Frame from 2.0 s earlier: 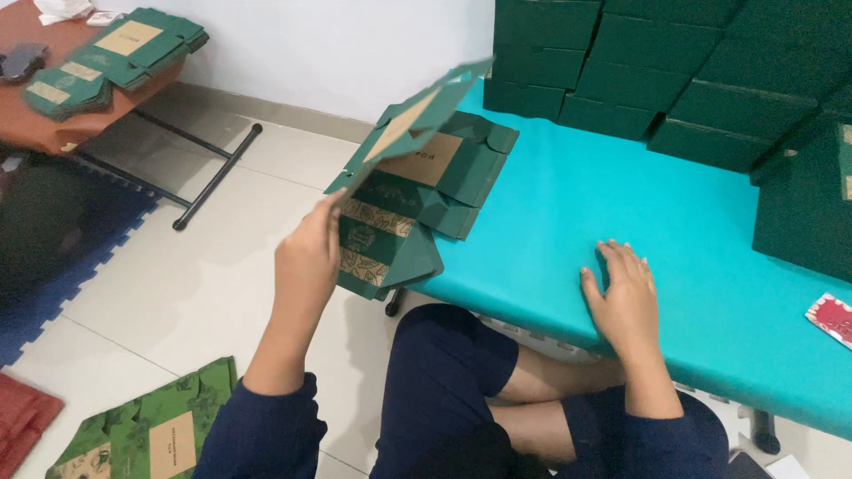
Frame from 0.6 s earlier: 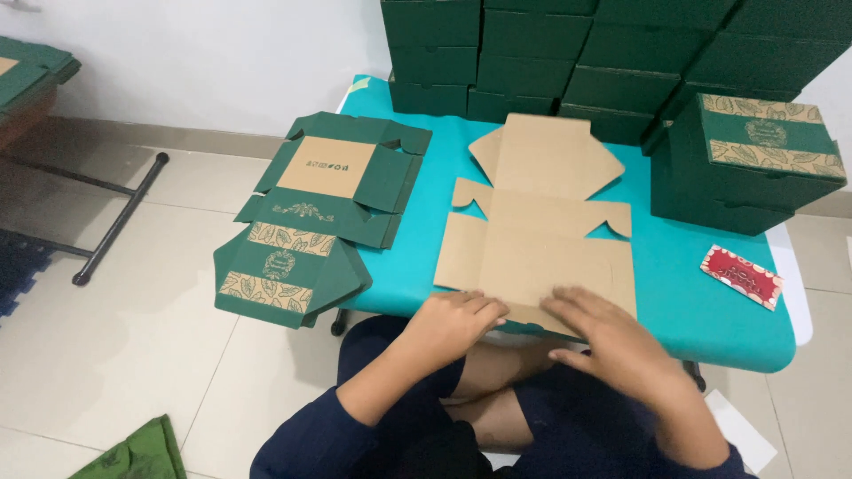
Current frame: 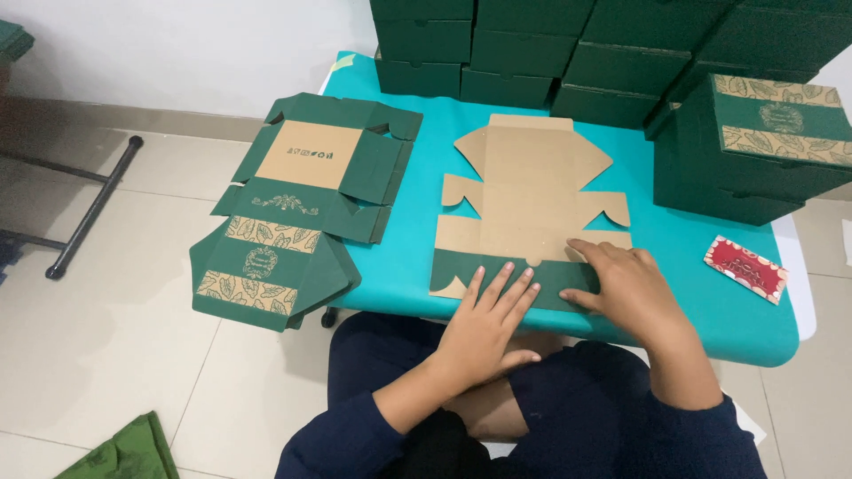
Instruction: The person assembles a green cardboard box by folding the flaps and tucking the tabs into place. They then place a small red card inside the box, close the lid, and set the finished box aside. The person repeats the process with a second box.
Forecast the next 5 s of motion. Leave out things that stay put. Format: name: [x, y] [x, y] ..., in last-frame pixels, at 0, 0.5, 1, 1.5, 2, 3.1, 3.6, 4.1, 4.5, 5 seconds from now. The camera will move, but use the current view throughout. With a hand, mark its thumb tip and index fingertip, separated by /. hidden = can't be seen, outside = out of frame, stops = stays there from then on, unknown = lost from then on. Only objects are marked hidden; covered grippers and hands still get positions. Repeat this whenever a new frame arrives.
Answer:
green cardboard box with brown inside: [532, 217] [534, 220] [533, 224] [530, 230] [542, 243] [538, 239] [539, 239] [544, 242] [572, 263] [549, 240]
left hand: [540, 362]/[539, 286] [497, 342]/[492, 277] [495, 342]/[485, 277] [468, 316]/[485, 302] [475, 358]/[503, 345] [519, 332]/[519, 284] [484, 268]/[445, 221] [477, 280]/[457, 253] [465, 274]/[454, 267] [510, 303]/[488, 266]
right hand: [565, 293]/[569, 243] [534, 322]/[571, 278] [497, 320]/[513, 274] [540, 328]/[541, 292] [603, 295]/[581, 274] [514, 313]/[534, 275] [549, 315]/[572, 284] [553, 323]/[570, 291] [557, 340]/[567, 317] [536, 305]/[545, 267]

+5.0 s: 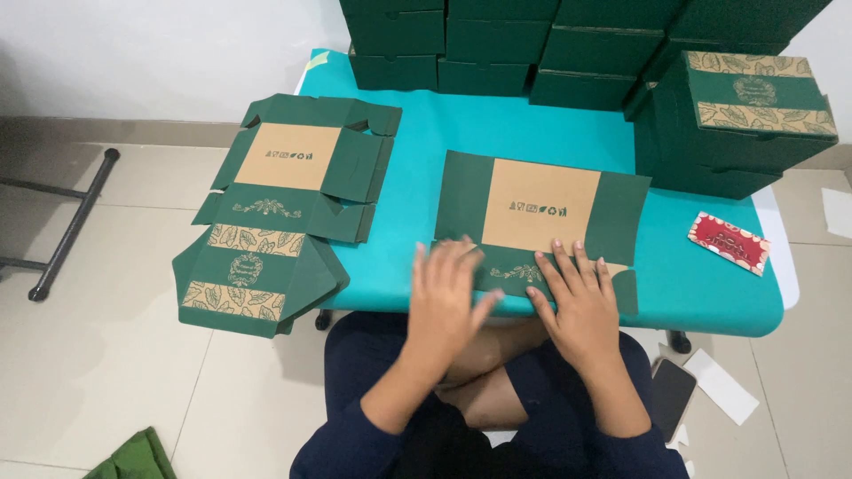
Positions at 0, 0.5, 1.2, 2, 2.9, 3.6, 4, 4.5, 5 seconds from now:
green cardboard box with brown inside: [539, 226] [540, 229] [542, 231] [543, 225] [519, 228] [519, 239] [520, 235] stops
left hand: [504, 292]/[480, 256] [508, 323]/[508, 284] [521, 347]/[517, 286] [491, 343]/[477, 279] [407, 300]/[425, 272] [410, 272]/[405, 254] [411, 304]/[407, 260] [404, 311]/[409, 267] [413, 310]/[418, 269]
right hand: [530, 292]/[537, 254] [513, 311]/[514, 290] [554, 315]/[547, 302] [627, 220]/[623, 207] [465, 319]/[473, 277] [448, 323]/[466, 282] [417, 297]/[414, 267] [437, 318]/[424, 274] [483, 279]/[478, 261]

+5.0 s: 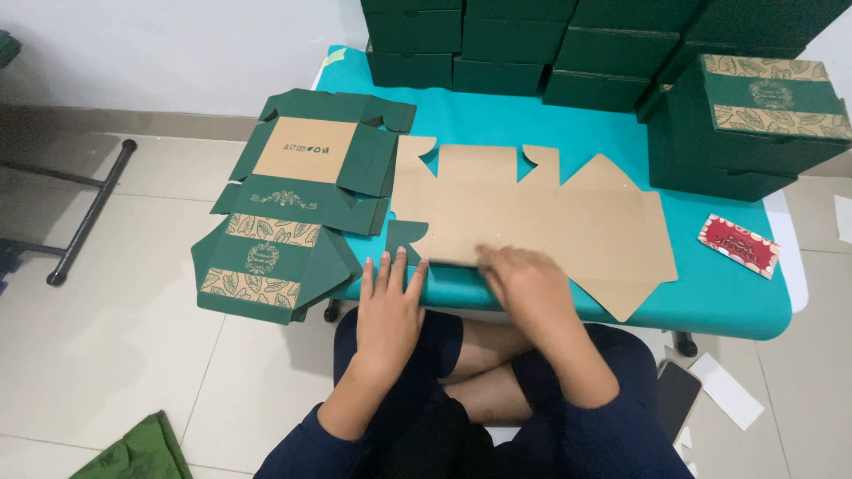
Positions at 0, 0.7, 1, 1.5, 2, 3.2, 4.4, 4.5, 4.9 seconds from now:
left hand: [420, 302]/[426, 262] [433, 304]/[435, 266] [430, 303]/[432, 264] [434, 314]/[436, 267] [431, 313]/[434, 266] [527, 325]/[530, 265] [571, 350]/[563, 285] [564, 334]/[565, 285] [565, 348]/[566, 283]
right hand: [489, 274]/[485, 256] [494, 283]/[491, 266] [461, 288]/[487, 269] [477, 322]/[478, 273] [517, 313]/[528, 270] [532, 303]/[545, 271] [579, 303]/[574, 284] [580, 312]/[570, 286] [605, 304]/[595, 289]

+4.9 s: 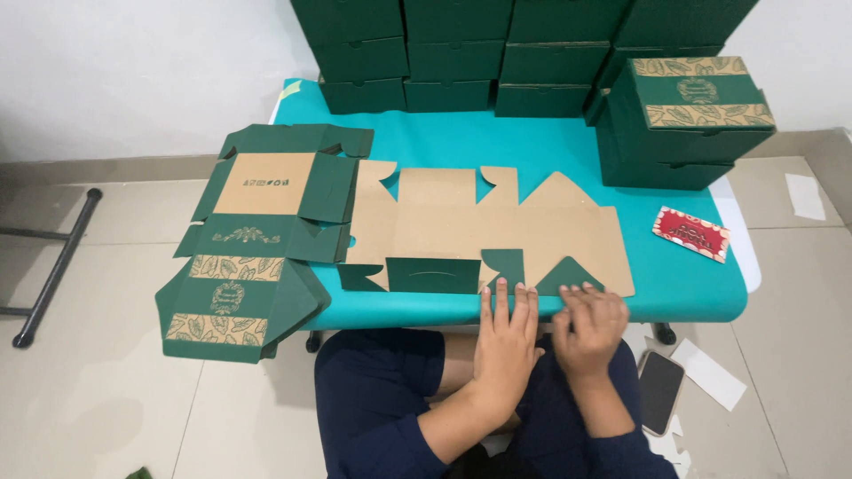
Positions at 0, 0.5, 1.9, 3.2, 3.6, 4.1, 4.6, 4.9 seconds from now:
green cardboard box with brown inside: [485, 236] [486, 238] [521, 237] [506, 290] [492, 284] [498, 253] stops
left hand: [542, 352]/[534, 288] [545, 347]/[533, 288] [460, 334]/[470, 331] [371, 374]/[386, 356] [341, 277]/[361, 244] [369, 304]/[363, 274] [392, 315]/[383, 285] [400, 325]/[387, 293]
right hand: [572, 305]/[561, 291] [643, 302]/[652, 263] [473, 340]/[478, 331] [536, 368]/[521, 357] [464, 358]/[443, 342] [437, 296]/[436, 295] [417, 286]/[412, 272] [401, 323]/[391, 287]

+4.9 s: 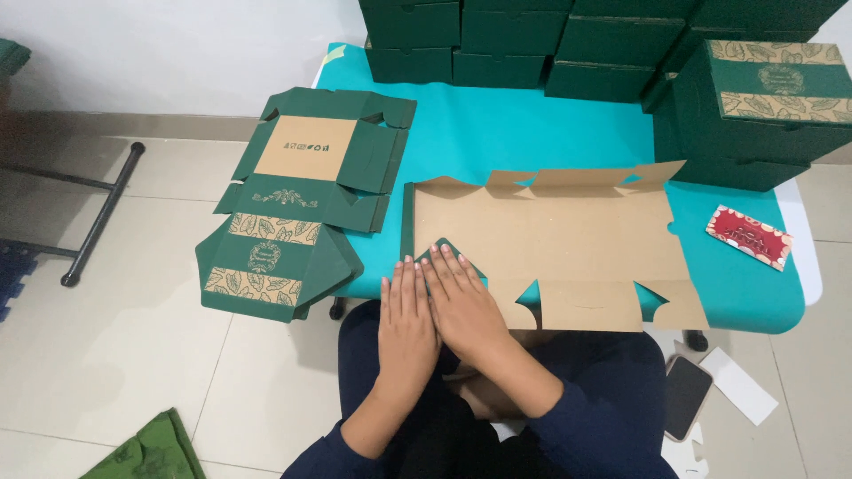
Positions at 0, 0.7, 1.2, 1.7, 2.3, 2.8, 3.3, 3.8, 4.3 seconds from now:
left hand: [432, 301]/[422, 268] [465, 322]/[455, 259] [486, 340]/[479, 263] [484, 330]/[478, 266] [485, 329]/[479, 265] [488, 329]/[477, 264] [486, 330]/[477, 265] [485, 325]/[475, 264] [548, 364]/[557, 299]
right hand: [432, 299]/[425, 262] [462, 326]/[457, 277] [512, 275]/[538, 220] [488, 302]/[492, 269] [484, 328]/[502, 279] [582, 285]/[604, 248] [553, 284]/[559, 261] [597, 277]/[602, 274] [600, 275]/[640, 233]

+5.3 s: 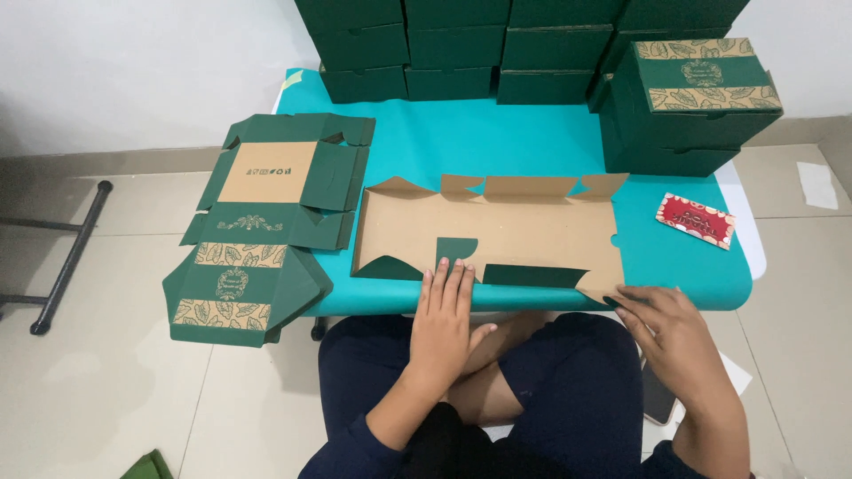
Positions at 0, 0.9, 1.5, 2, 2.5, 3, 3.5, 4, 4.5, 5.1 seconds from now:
green cardboard box with brown inside: [490, 236] [489, 232] [487, 205] [483, 195] stops
left hand: [498, 326]/[471, 265] [515, 311]/[483, 255] [511, 230]/[511, 227] [514, 226]/[516, 216] [516, 228]/[519, 212] [520, 241]/[523, 209] [520, 243]/[522, 191] [524, 247]/[525, 188] [525, 248]/[525, 186] [523, 238]/[533, 198]
right hand: [623, 316]/[612, 298] [631, 275]/[638, 264] [595, 245]/[590, 237] [570, 217]/[573, 200] [586, 218]/[585, 213] [587, 219]/[587, 214] [582, 220]/[580, 216] [566, 228]/[572, 219] [575, 223]/[578, 224] [563, 225]/[568, 224]

